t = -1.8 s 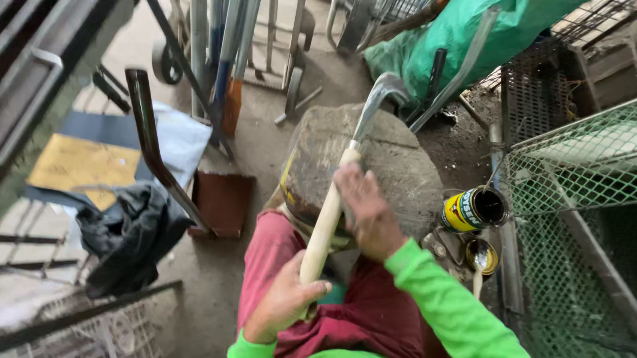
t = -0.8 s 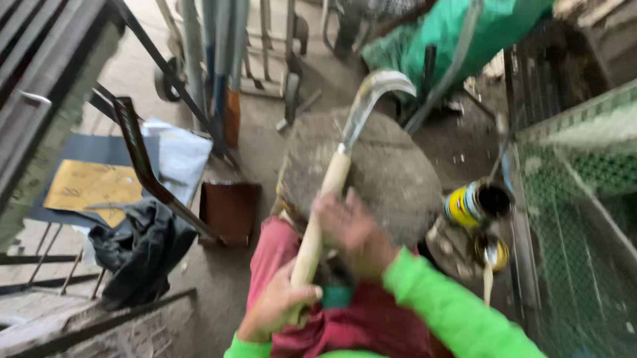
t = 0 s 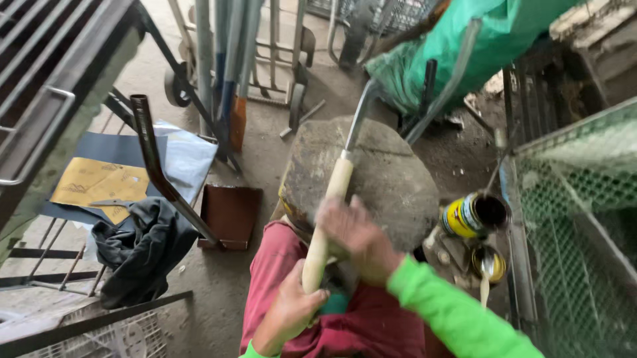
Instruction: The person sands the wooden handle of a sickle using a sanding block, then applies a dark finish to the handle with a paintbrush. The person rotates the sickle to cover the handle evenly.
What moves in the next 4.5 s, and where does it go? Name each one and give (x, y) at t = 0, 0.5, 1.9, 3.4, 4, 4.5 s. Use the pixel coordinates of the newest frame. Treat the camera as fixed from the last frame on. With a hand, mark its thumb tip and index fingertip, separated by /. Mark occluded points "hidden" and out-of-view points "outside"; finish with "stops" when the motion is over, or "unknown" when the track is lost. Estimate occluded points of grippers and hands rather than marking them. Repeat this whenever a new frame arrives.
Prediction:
sickle with wooden handle: (343, 164) (342, 162) (347, 159) (357, 172) (355, 165) (354, 174)
left hand: (327, 290)/(321, 268) (324, 291)/(314, 267) (327, 295)/(320, 270) (336, 305)/(334, 276) (339, 300)/(332, 275) (340, 303)/(332, 281)
right hand: (343, 236)/(322, 212) (356, 216)/(337, 185) (349, 234)/(333, 201) (365, 220)/(344, 186) (349, 250)/(328, 224) (357, 246)/(331, 225)

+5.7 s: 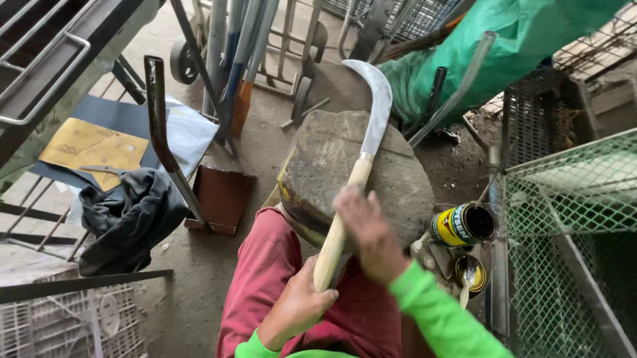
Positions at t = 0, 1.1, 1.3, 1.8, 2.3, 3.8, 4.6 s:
sickle with wooden handle: (363, 166) (360, 162) (360, 168) (358, 167) (351, 165) (373, 192) (378, 202)
dark gray sanding block: hidden hidden (335, 224) hidden hidden (412, 223) (412, 223)
left hand: (332, 296)/(328, 265) (344, 302)/(340, 273) (344, 304)/(338, 273) (343, 303)/(331, 281) (344, 301)/(330, 280) (357, 314)/(354, 286) (341, 347)/(350, 330)
right hand: (360, 225)/(338, 197) (360, 220)/(343, 194) (352, 249)/(332, 229) (358, 233)/(338, 211) (359, 221)/(338, 192) (374, 234)/(360, 214) (389, 207)/(362, 207)

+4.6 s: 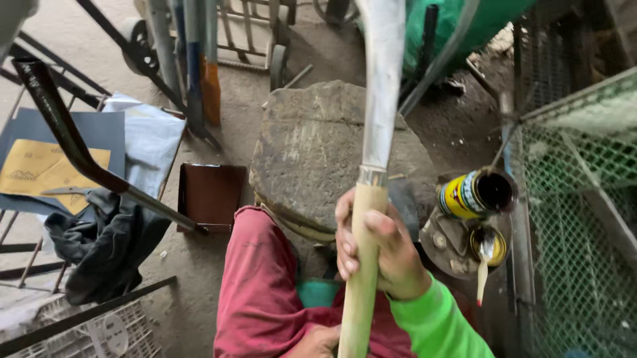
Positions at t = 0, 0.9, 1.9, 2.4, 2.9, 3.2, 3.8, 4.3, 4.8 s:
sickle with wooden handle: (371, 192) (309, 231) (309, 180) (314, 187) (321, 169) (326, 173) (323, 172) (311, 171) (311, 171)
dark gray sanding block: (404, 205) (404, 205) (404, 205) (404, 205) (404, 205) (404, 205) (404, 227) (448, 261) (442, 248)
left hand: (353, 349)/(362, 328) (353, 226)/(358, 223) (381, 272)/(365, 256) (376, 291)/(363, 286) (373, 295)/(371, 282) (376, 321)/(372, 313) outside (301, 355)/(314, 320) (280, 241)/(278, 223)
right hand: (372, 213)/(343, 212) (350, 331)/(350, 301) (349, 333)/(366, 283) (343, 330)/(363, 281) (387, 314)/(381, 295) (421, 244)/(438, 224) (415, 251)/(431, 223) (460, 279)/(459, 265) (455, 258)/(452, 252)

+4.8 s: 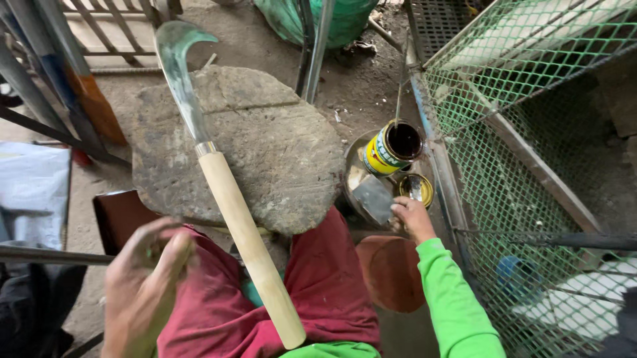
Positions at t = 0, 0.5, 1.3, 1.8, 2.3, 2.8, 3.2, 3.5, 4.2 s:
sickle with wooden handle: (211, 160) (220, 159) (262, 196) (267, 206) (224, 228) (207, 250) (223, 231) (234, 227) (206, 242)
cream paintbrush with red tip: (415, 192) (415, 192) (415, 192) (415, 192) (415, 192) (415, 192) (423, 206) (431, 207) (436, 186)
left hand: (184, 242)/(181, 224) (206, 101)/(184, 120) (200, 183)/(211, 191) (219, 233)/(235, 230) (188, 257)/(213, 254) (179, 275)/(195, 260) (186, 266)/(206, 265) (195, 263)/(208, 257) (170, 277)/(185, 269)
right hand: (390, 204)/(388, 200) (333, 286)/(317, 262) (394, 242)/(373, 211) (391, 161)/(370, 134) (394, 143)/(388, 98) (420, 236)/(414, 235) (438, 219)/(427, 219) (458, 211)/(456, 202) (463, 208)/(458, 192)

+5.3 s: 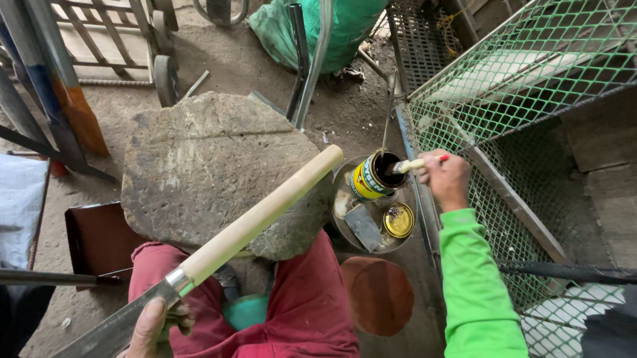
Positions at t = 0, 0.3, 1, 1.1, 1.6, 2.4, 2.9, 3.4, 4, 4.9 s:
sickle with wooden handle: (191, 271) (193, 271) (196, 271) (195, 271) (194, 269) (194, 273) (208, 258) (207, 269) (193, 274) (186, 274)
cream paintbrush with red tip: (414, 164) (424, 182) (427, 195) (426, 196) (431, 191) (414, 203) (442, 214) (196, 320) (133, 309) (102, 317)
left hand: (152, 307)/(174, 301) (156, 304)/(178, 298) (156, 305)/(178, 294) (157, 305)/(179, 295) (156, 307)/(171, 296) (154, 306)/(174, 301) (173, 293)/(195, 293) (170, 301)/(185, 291) (159, 305)/(177, 297) (151, 305)/(166, 295)
right hand: (430, 155)/(420, 155) (451, 177)/(438, 176) (462, 198)/(449, 191) (462, 199)/(449, 192) (469, 194)/(456, 187) (438, 202)/(434, 195) (479, 221)/(466, 208) (363, 254)/(339, 240) (318, 239)/(293, 227) (304, 237)/(285, 228)

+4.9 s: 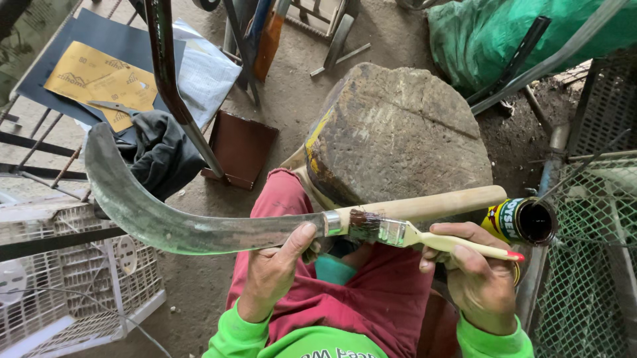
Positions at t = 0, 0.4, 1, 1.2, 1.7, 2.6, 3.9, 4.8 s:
cream paintbrush with red tip: (424, 239) (442, 244) (424, 231) (422, 230) (419, 228) (417, 227) (451, 240) (423, 231)
right hand: (466, 251)/(444, 231) (487, 256)/(461, 239) (462, 239)/(439, 222) (460, 237)/(438, 220) (457, 233)/(434, 217) (454, 231)/(433, 215) (500, 247)/(469, 237) (463, 236)/(439, 224)

